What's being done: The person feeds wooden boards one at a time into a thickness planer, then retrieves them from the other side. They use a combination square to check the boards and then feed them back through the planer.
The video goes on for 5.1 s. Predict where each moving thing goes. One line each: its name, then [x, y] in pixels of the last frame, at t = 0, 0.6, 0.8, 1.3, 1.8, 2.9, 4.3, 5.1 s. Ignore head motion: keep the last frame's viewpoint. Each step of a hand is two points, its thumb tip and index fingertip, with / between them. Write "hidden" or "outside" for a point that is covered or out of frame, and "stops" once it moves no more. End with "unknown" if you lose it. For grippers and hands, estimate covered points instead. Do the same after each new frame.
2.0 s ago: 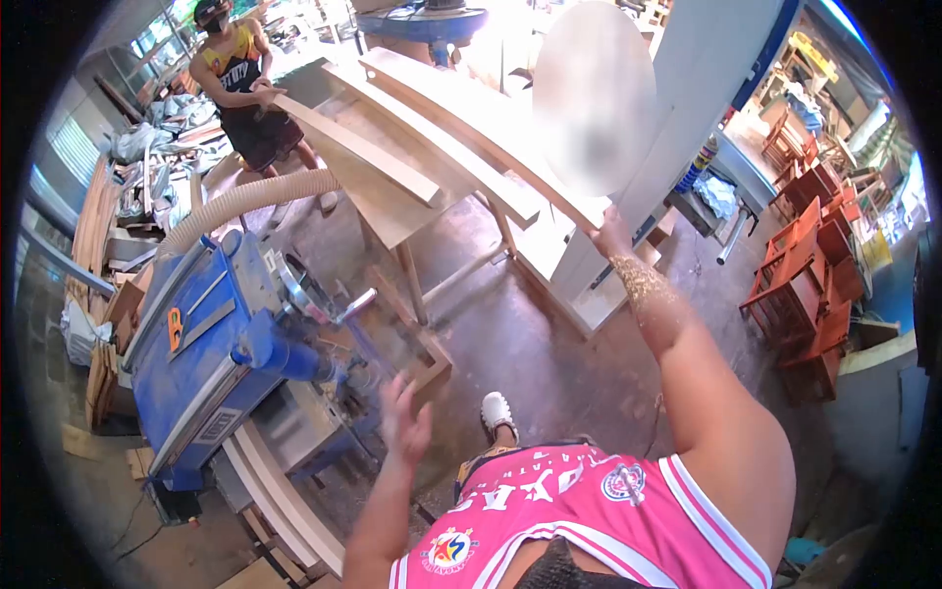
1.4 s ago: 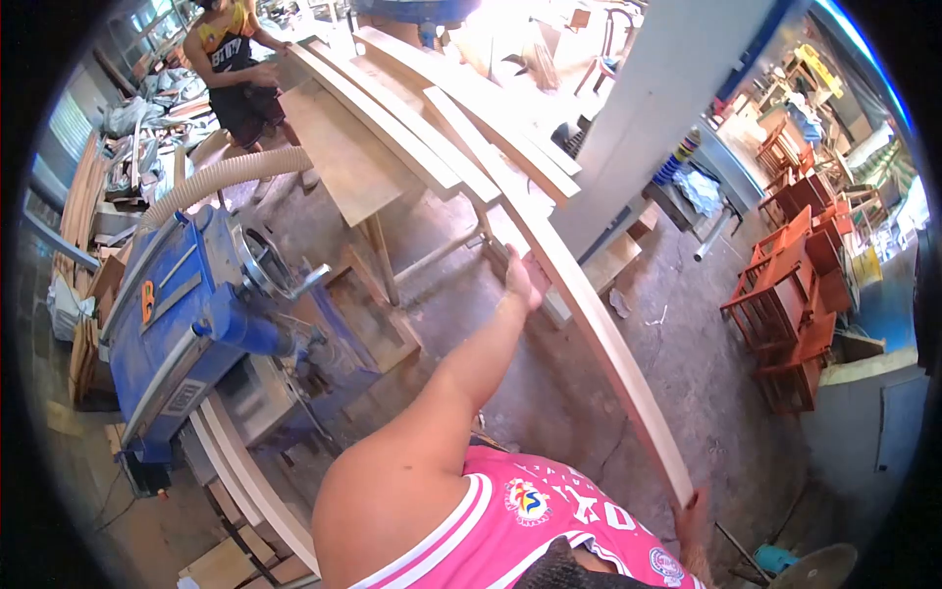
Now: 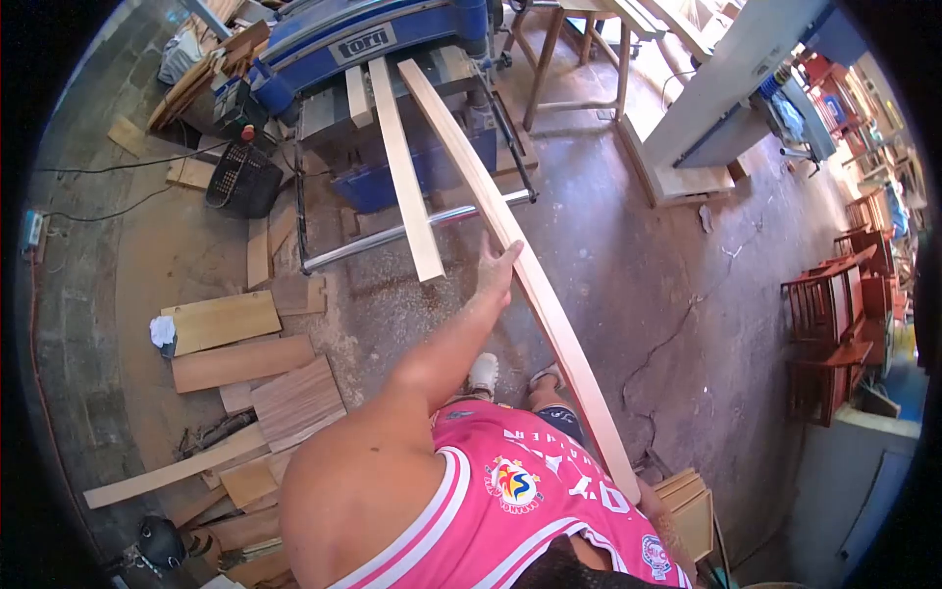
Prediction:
long curved wooden board: [515, 250] [486, 265] [476, 268] [448, 210] [442, 193] [432, 125] stops
long curved wooden board: hidden hidden hidden hidden hidden [714, 14] [774, 245] [357, 284]
left hand: [520, 244]/[486, 232] [518, 300]/[474, 276] [496, 290]/[460, 262] [483, 269]/[464, 237] [477, 259]/[461, 221] [655, 92]/[648, 93] [677, 184]/[711, 197] [378, 241]/[420, 244]
right hand: [630, 473]/[615, 481] [555, 415]/[530, 428] [538, 411]/[515, 430] [615, 335]/[605, 345] [663, 201]/[664, 217] [739, 134]/[750, 132] [708, 450]/[722, 427] [508, 518]/[529, 491]

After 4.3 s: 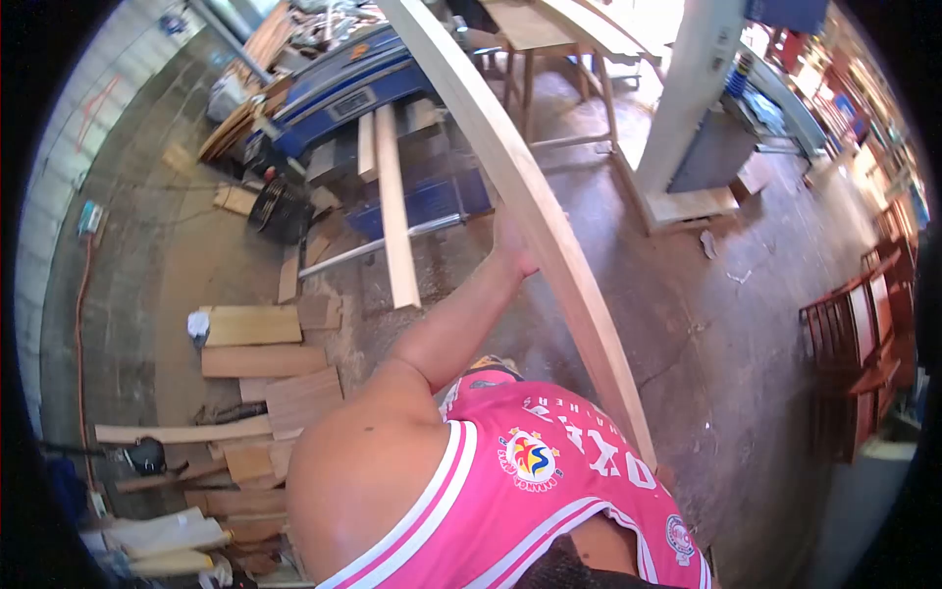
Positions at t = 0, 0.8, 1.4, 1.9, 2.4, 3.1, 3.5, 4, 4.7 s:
long curved wooden board: [527, 199] [295, 271] [280, 264] [290, 276] [335, 271] [346, 191] [373, 146] [495, 21] [495, 21]
long curved wooden board: hidden hidden hidden hidden hidden hidden [608, 8] [626, 12] [682, 61]
left hand: [503, 180]/[551, 186] [341, 255]/[372, 259] [358, 283]/[364, 282] [361, 267]/[366, 268] [374, 278]/[354, 256] [372, 260]/[358, 237] [380, 221]/[356, 215] [535, 95]/[522, 87] [671, 77]/[678, 88]
right hand: [648, 476]/[668, 452] [414, 496]/[442, 479] [357, 408]/[377, 401] [363, 394]/[379, 382] [476, 401]/[502, 374] [577, 243]/[593, 237] [635, 71]/[644, 69] [647, 53]/[657, 67] [741, 218]/[739, 244]

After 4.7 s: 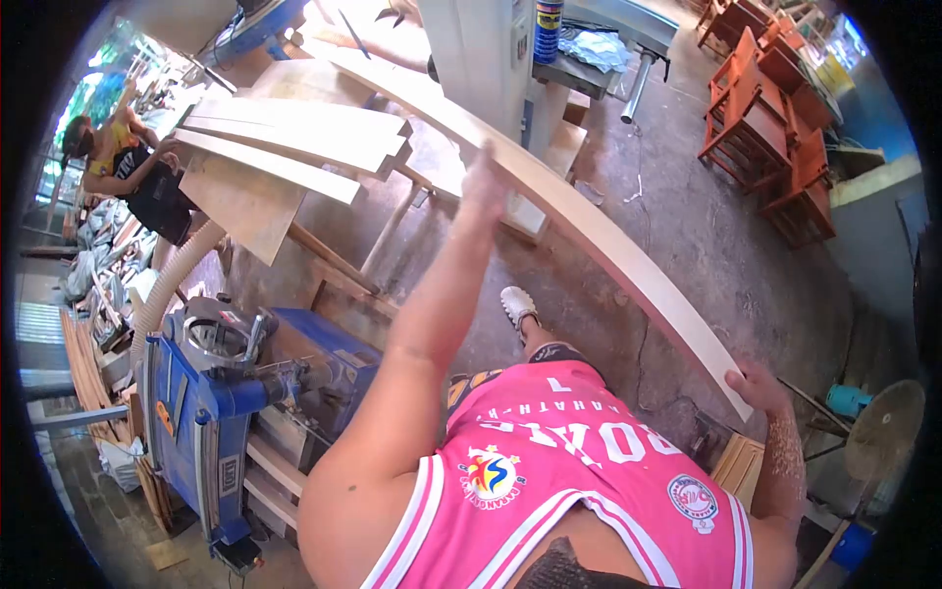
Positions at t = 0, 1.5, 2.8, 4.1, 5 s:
long curved wooden board: [552, 199] outside [435, 580] [396, 542] [319, 507]
left hand: [485, 144]/[500, 144] outside [468, 581]/[448, 572] [424, 563]/[397, 570] [403, 563]/[375, 570]
right hand: [726, 377]/[721, 373] [707, 479]/[724, 469] outside [547, 539]/[541, 520] [186, 400]/[184, 386]

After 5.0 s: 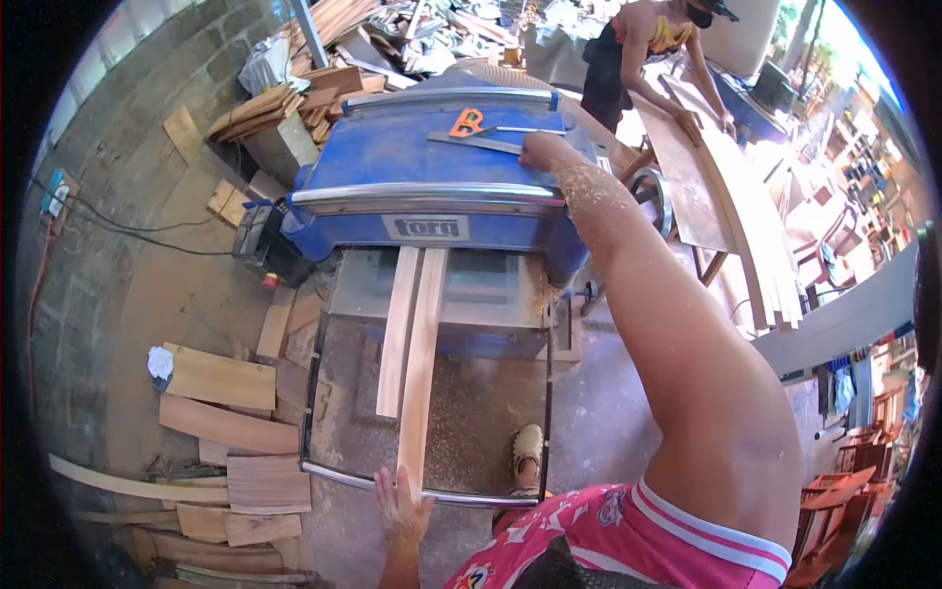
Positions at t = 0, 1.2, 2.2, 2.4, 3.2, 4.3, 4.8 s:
long curved wooden board: [727, 188] [753, 244] [741, 255] [741, 255] [743, 228] [746, 202] [746, 202]
long curved wooden board: [422, 361] [431, 387] [431, 387] [431, 387] [431, 387] [431, 387] [425, 352]
orange combination square: [471, 131] [827, 275] [764, 258] [762, 258] [811, 269] [751, 239] [497, 143]
left hand: [432, 498]/[398, 471] [772, 295]/[754, 288] [755, 299]/[733, 271] [752, 300]/[733, 270] [769, 309]/[759, 299] [733, 353]/[716, 345] [439, 419]/[413, 404]
right hand: [521, 159]/[531, 154] [831, 309]/[831, 304] [799, 279]/[796, 274] [799, 280]/[796, 274] [831, 314]/[831, 310] [783, 293]/[779, 285] [554, 172]/[558, 169]

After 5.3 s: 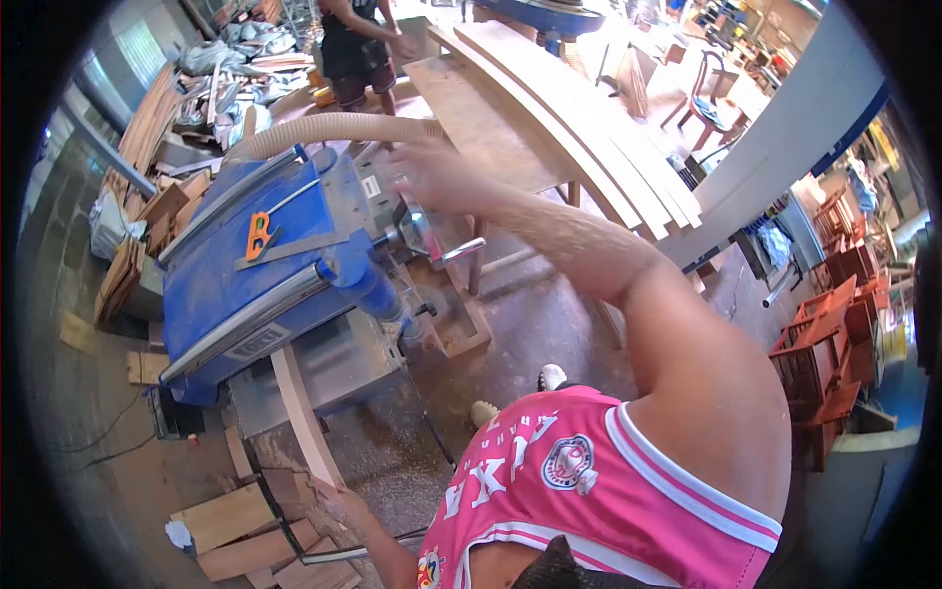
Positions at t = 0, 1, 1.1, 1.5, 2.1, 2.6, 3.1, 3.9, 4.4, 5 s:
long curved wooden board: [288, 364] [288, 364] [288, 364] [288, 364] [288, 364] [288, 364] [288, 364] [288, 364] [288, 364] [526, 107]
long curved wooden board: [302, 417] [296, 411] [294, 406] [295, 404] [288, 387] [282, 379] [289, 380] [281, 368] [282, 360] [282, 360]
left hand: [336, 483]/[312, 477] [318, 447]/[291, 445] [316, 444]/[289, 441] [311, 434]/[283, 429] [302, 410]/[278, 408] [290, 400]/[265, 396] [276, 418]/[268, 415] [259, 388]/[251, 395] [308, 387]/[289, 387] [438, 392]/[403, 373]
right hand: [395, 190]/[393, 162] [449, 280]/[446, 252] [446, 276]/[444, 251] [445, 280]/[448, 255] [445, 281]/[448, 253] [447, 282]/[446, 257] [448, 283]/[451, 254] [448, 284]/[450, 253] [453, 287]/[443, 253] [575, 211]/[581, 186]

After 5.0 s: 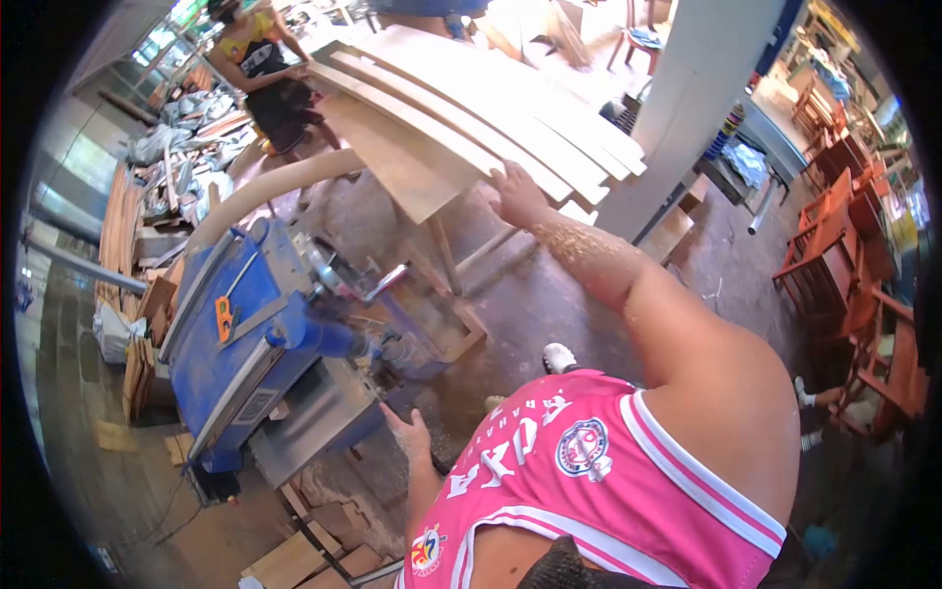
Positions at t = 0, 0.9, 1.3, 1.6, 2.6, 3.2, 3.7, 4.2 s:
long curved wooden board: [412, 115] [436, 121] stops
right hand: [493, 202]/[493, 174] [404, 290]/[381, 248] [386, 294]/[380, 283] [383, 289]/[379, 281] [381, 294]/[379, 281] [371, 287]/[366, 275] [328, 235]/[327, 224] [330, 236]/[322, 219]

